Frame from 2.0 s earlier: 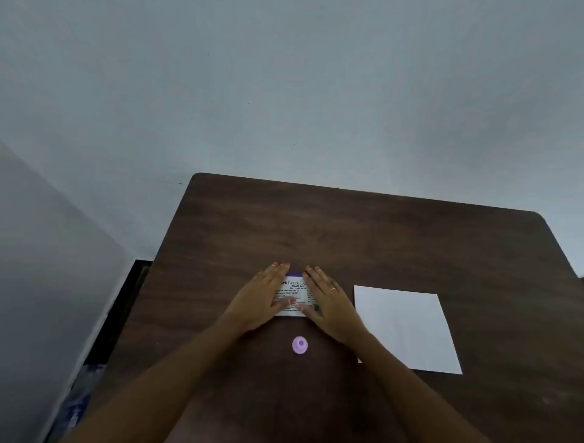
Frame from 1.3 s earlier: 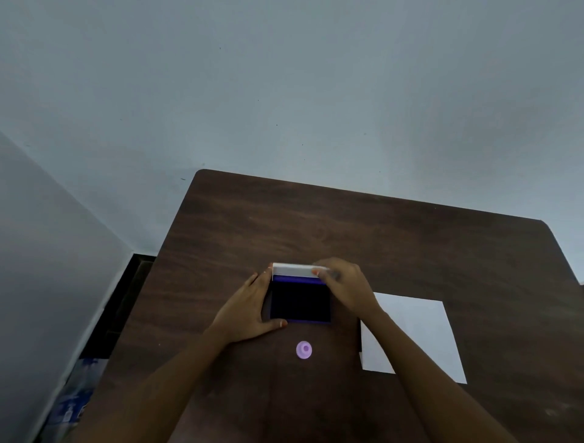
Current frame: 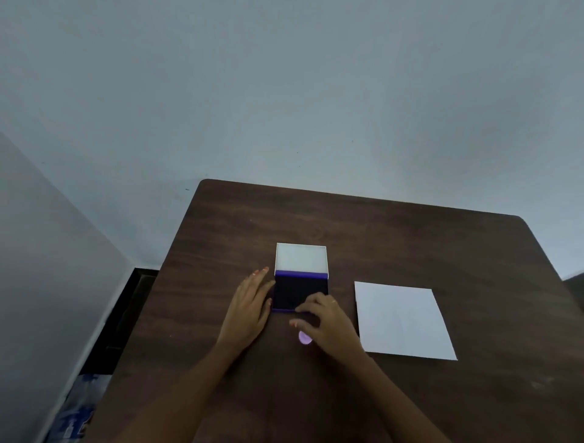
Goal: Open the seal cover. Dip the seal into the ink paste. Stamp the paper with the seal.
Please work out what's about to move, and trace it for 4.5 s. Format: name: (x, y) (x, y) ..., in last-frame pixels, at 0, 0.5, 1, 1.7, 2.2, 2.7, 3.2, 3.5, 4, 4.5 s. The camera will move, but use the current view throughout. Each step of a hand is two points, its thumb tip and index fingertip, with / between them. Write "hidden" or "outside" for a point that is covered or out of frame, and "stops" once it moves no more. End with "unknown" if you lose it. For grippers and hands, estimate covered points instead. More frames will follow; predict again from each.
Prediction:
small pink seal stamp: (305, 337) (317, 317) (320, 313) (345, 298) (302, 286) (298, 287) (296, 288) (295, 288) (349, 279) (400, 282)
round seal cap with yellow smiley: hidden (307, 320) (311, 318) (305, 344) stops
left hand: (269, 300)/(272, 277) (308, 332)/(308, 313) (313, 324)/(315, 309) (314, 352)/(313, 328) (293, 312)/(270, 271) (295, 311)/(274, 271) (294, 311)/(274, 271) (293, 311)/(274, 273) (288, 294)/(278, 268) (380, 337)/(385, 309)
right hand: (291, 321)/(293, 308) (307, 317)/(311, 313) (320, 315)/(312, 310) (349, 304)/(341, 290) (300, 284)/(303, 281) (295, 286)/(296, 277) (293, 287)/(296, 278) (292, 287)/(294, 279) (354, 283)/(348, 282) (408, 285)/(403, 282)

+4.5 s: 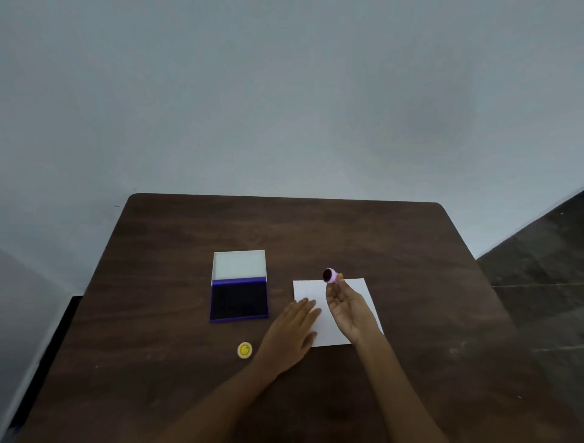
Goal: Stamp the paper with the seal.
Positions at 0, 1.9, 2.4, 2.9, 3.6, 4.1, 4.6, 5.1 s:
small pink seal stamp: (330, 275) (304, 290) (304, 289) (303, 288) (335, 277) (332, 276) (338, 284) (292, 322)
left hand: (318, 330)/(321, 303) (326, 331)/(300, 299) (324, 347)/(315, 323) (338, 375)/(321, 344) (338, 339)/(331, 299) (337, 341)/(330, 301) (290, 324)/(289, 301) (252, 357)/(254, 330)
right hand: (336, 278)/(330, 275) (298, 286)/(301, 286) unknown

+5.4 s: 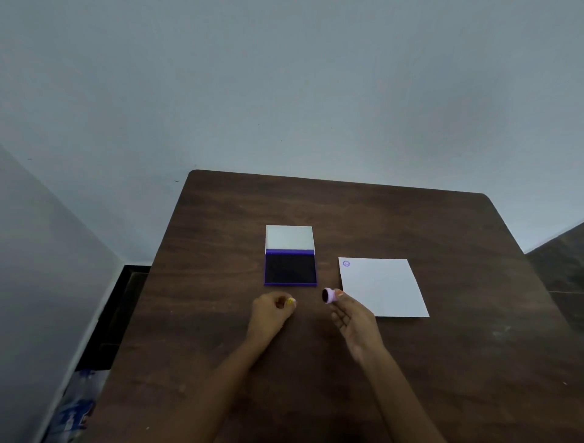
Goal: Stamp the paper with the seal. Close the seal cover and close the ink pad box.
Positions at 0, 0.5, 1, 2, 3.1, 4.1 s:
purple ink pad box with white lid: (290, 256) (290, 256) (290, 256) (290, 256) (290, 254) (290, 267)
small pink seal stamp: (328, 295) (313, 291) (314, 292) (292, 304) stops
round seal cap with yellow smiley: (289, 302) (302, 295) (305, 297) hidden hidden hidden
left hand: (293, 303)/(293, 297) (301, 295)/(306, 289) (308, 298)/(310, 290) (251, 279)/(261, 276) (265, 231)/(261, 225) (264, 283)/(269, 279)
right hand: (334, 295)/(331, 293) (314, 287)/(316, 286) (306, 291)/(314, 287) (291, 284)/(305, 266) (317, 229)/(320, 220) (316, 286)/(311, 276)

